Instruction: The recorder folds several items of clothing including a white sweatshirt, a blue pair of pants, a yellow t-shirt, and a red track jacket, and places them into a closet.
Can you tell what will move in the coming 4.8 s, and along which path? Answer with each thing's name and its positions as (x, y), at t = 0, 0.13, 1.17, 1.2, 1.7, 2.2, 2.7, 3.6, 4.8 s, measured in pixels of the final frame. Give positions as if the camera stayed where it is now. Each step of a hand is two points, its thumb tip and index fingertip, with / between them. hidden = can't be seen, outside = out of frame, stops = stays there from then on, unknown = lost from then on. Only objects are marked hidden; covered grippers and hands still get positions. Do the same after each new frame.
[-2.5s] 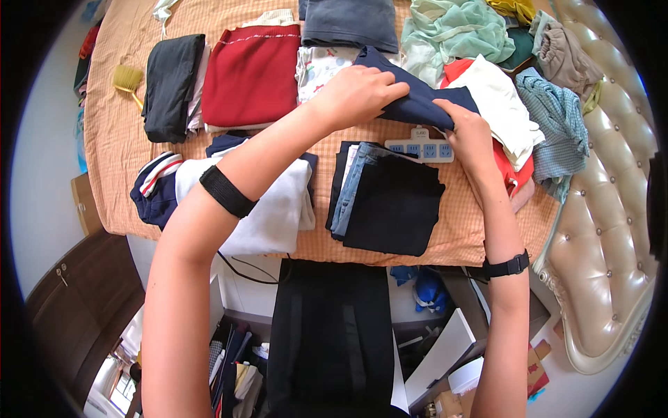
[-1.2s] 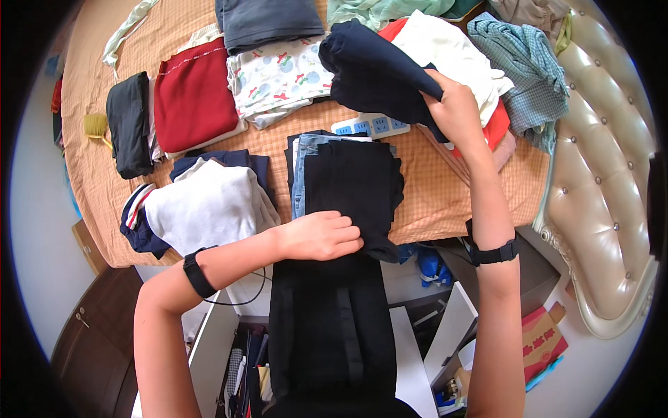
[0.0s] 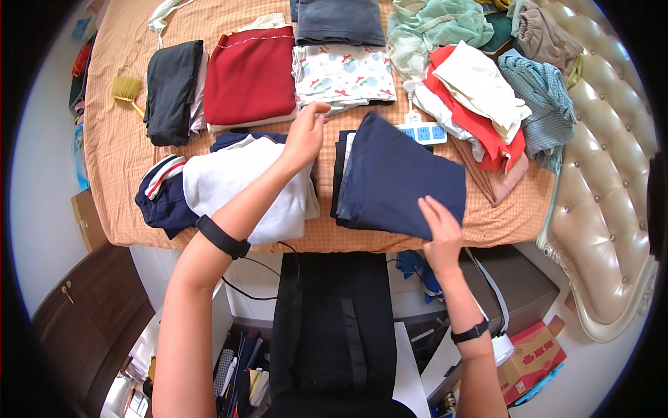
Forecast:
folded navy blue pants: (399, 180) (397, 192) (394, 188) (394, 187) (399, 189) (393, 192) (381, 191) (394, 188) (394, 188)
stack of folded black pants and jeans: (342, 178) (342, 178) (342, 178) (342, 178) (342, 178) (342, 178) (368, 141) (347, 149) (347, 149)
stack of folded clothes with white sweatshirt: (250, 190) (250, 190) (250, 190) (250, 190) (250, 190) (250, 190) (250, 190) (250, 190) (271, 190)
left hand: (319, 115)/(326, 108) (323, 122)/(331, 114) (378, 212)/(382, 163) (379, 211)/(381, 161) (381, 213)/(379, 162) (372, 200)/(353, 154) (355, 178)/(333, 171) (336, 185)/(297, 157) (238, 195)/(243, 188)
right hand: (435, 225)/(429, 197) (415, 240)/(407, 213) (384, 201)/(399, 169) (385, 199)/(400, 167) (409, 204)/(438, 178) (414, 203)/(439, 186) (410, 197)/(408, 191) (422, 185)/(446, 162) (308, 187)/(320, 178)

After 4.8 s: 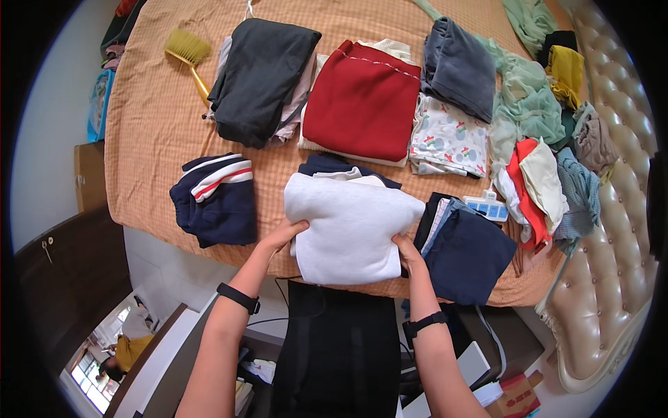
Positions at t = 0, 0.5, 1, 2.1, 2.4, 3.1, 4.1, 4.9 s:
stack of folded clothes with white sweatshirt: (350, 227) (343, 239) (230, 381) outside outside outside outside outside
left hand: (310, 222)/(308, 211) (285, 244)/(290, 222) (219, 398)/(224, 367) outside outside outside outside outside
right hand: (388, 233)/(388, 222) (405, 235)/(397, 208) (225, 374)/(230, 316) outside outside outside outside outside

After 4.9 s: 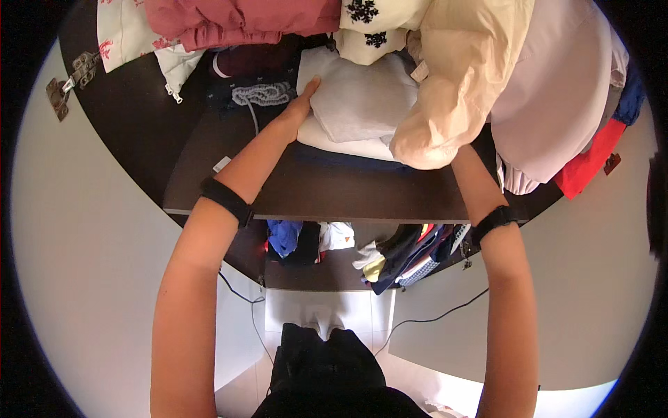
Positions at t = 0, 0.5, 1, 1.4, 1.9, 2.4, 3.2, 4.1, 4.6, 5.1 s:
stack of folded clothes with white sweatshirt: (357, 107) (357, 106) (357, 98) (366, 96) (363, 93) (371, 91) (369, 81) hidden hidden hidden
left hand: (320, 80)/(319, 99) (339, 145)/(336, 82) (325, 147)/(356, 94) (341, 99)/(362, 74) (339, 93)/(355, 75) (341, 87)/(354, 69) (339, 103)/(340, 83) outside outside outside
right hand: (436, 86)/(429, 81) (415, 141)/(430, 106) (399, 137)/(391, 99) (392, 94)/(396, 65) (390, 83)/(396, 57) (397, 78)/(403, 54) (348, 121)/(350, 100) outside outside outside

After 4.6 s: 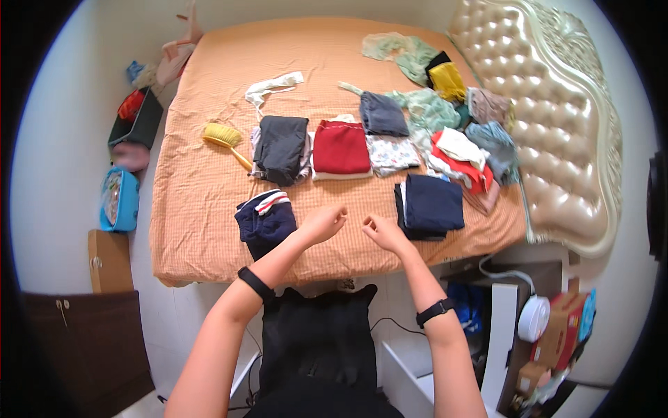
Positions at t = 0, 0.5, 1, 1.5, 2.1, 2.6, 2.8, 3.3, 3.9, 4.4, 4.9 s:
cream printed t-shirt: (461, 147) (461, 147) (461, 147) (461, 147) (461, 147) (460, 148) (471, 154) (480, 170) (463, 170) (486, 159) (491, 133)
left hand: (345, 220)/(343, 214) (295, 236)/(287, 216) (303, 220)/(294, 211) (426, 185)/(417, 176) (472, 170)/(467, 163) (461, 165)/(464, 156) (468, 168)/(470, 163) (468, 164)/(467, 166) (412, 135)/(406, 135) (491, 154)/(491, 140) (482, 96)/(481, 91)
right hand: (364, 228)/(368, 225) (373, 217)/(374, 217) (399, 199)/(400, 200) (449, 181)/(447, 183) (487, 187)/(485, 190) (483, 183)/(480, 185) (486, 174)/(480, 175) (487, 180)/(483, 181) (490, 187)/(491, 184) (501, 163)/(499, 160) (518, 145)/(514, 140)

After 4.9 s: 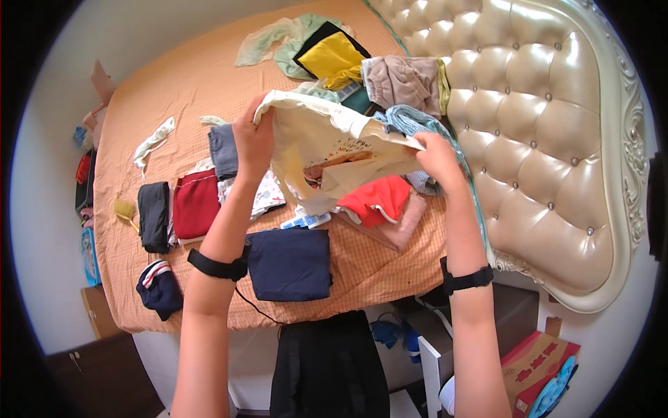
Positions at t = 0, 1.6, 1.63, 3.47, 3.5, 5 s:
cream printed t-shirt: (332, 155) (130, 279) (130, 279) (182, 266) (183, 265) (194, 251)
left hand: (272, 105)/(273, 94) (81, 263)/(89, 259) (80, 264)/(88, 260) (151, 225)/(150, 228) (153, 222)/(152, 226) (157, 231)/(160, 236)
right hand: (418, 150)/(411, 142) (110, 222)/(128, 215) (109, 223)/(128, 216) (205, 210)/(212, 210) (207, 209)/(213, 209) (242, 217)/(253, 207)

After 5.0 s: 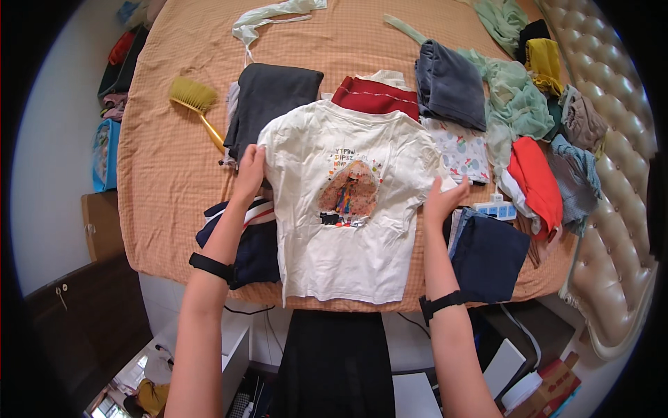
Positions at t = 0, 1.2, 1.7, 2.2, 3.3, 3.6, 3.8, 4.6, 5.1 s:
left hand: (262, 147)/(264, 156) (292, 172)/(289, 160) (297, 166)/(295, 165) (274, 159)/(272, 159) (254, 156)/(256, 154) (243, 142)/(253, 142) (248, 143)/(254, 143) (211, 144)/(214, 138) (296, 129)/(281, 130)
right hand: (435, 177)/(458, 173) (317, 153)/(305, 157) (323, 151)/(310, 148) (317, 152)/(312, 159) (303, 150)/(300, 152) (290, 159)/(293, 160) (306, 149)/(301, 153) (380, 149)/(379, 149) (396, 133)/(404, 126)

